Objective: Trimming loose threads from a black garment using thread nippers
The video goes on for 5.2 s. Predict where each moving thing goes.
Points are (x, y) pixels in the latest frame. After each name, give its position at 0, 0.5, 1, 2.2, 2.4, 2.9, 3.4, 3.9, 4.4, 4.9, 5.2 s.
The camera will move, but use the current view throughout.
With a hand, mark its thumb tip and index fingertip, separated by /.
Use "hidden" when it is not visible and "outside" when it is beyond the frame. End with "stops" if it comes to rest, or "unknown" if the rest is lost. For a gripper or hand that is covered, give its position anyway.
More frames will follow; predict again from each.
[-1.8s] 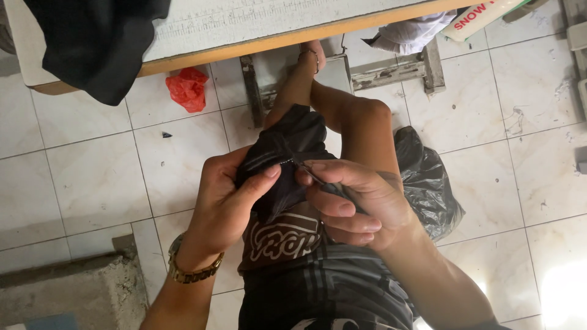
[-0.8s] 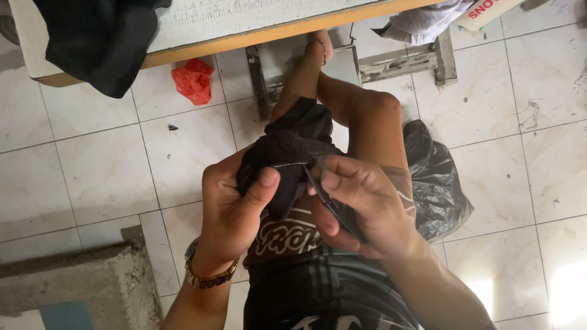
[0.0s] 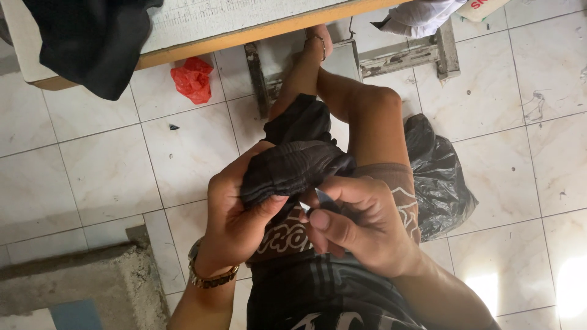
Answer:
black garment: (297, 154) (299, 157) (300, 161) (290, 168) (295, 166) (298, 159) (292, 165) (272, 153) (302, 166) (306, 166) (308, 164)
metal thread nippers: (328, 207) (329, 205) (332, 204) (490, 209) (428, 197) (389, 204) (369, 215) (363, 204) (387, 169) (360, 214) (351, 211)
left hand: (285, 187)/(286, 175) (298, 198)/(295, 188) (303, 201)/(286, 200) (280, 215)/(261, 172) (295, 205)/(295, 174) (298, 188)/(300, 177) (301, 200)/(310, 179) (240, 149)/(250, 144) (317, 190)/(303, 177) (294, 200)/(293, 225) (294, 206)/(291, 224)
right hand: (313, 215)/(312, 221) (314, 213)/(322, 236) (314, 210)/(318, 237) (554, 133)/(550, 164) (395, 201)/(397, 194) (338, 214)/(343, 211) (319, 198)/(317, 182) (323, 216)/(324, 215) (334, 187)/(342, 169) (353, 228)/(344, 251) (341, 222)/(345, 255)

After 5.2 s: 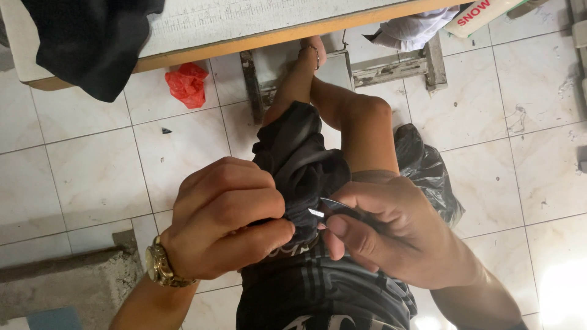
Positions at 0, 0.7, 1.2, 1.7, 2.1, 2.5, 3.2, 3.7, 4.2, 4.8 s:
black garment: (299, 167) (303, 168) (304, 166) (299, 164) (299, 166) (304, 168) (311, 174) (296, 174) (295, 180) (299, 184)
metal thread nippers: (339, 212) (345, 209) (342, 199) (349, 226) (348, 228) (347, 216) (415, 197) (379, 194) (356, 227) (347, 218)
left hand: (285, 207)/(282, 224) (285, 209)/(281, 228) (290, 214)/(286, 229) (297, 222)/(294, 238) (300, 223)/(295, 236) (292, 217)/(286, 237) (303, 231)/(293, 241) (302, 208)/(291, 188) (309, 234)/(296, 181) (312, 227)/(293, 168)
right hand: (329, 222)/(333, 254) (332, 216)/(350, 254) (332, 210)/(335, 231) (347, 211)/(341, 228) (340, 205)/(338, 228) (338, 222)/(339, 236) (408, 178)/(400, 195) (341, 208)/(342, 201) (353, 231)/(347, 246) (340, 222)/(334, 232)

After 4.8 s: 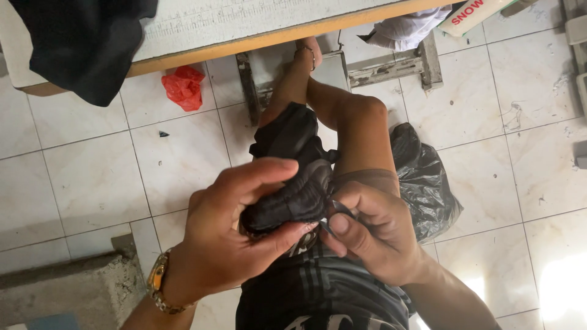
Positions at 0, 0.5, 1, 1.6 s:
black garment: (293, 182) (292, 172) (288, 165) (296, 169)
metal thread nippers: (341, 215) (340, 220) (325, 202) (331, 212)
left hand: (307, 224)/(287, 166) (304, 222)/(270, 180) (285, 206)/(238, 154) (280, 211)/(246, 163)
right hand: (334, 218)/(329, 228) (338, 205)/(341, 225) (308, 211)/(301, 227) (305, 217)/(305, 233)

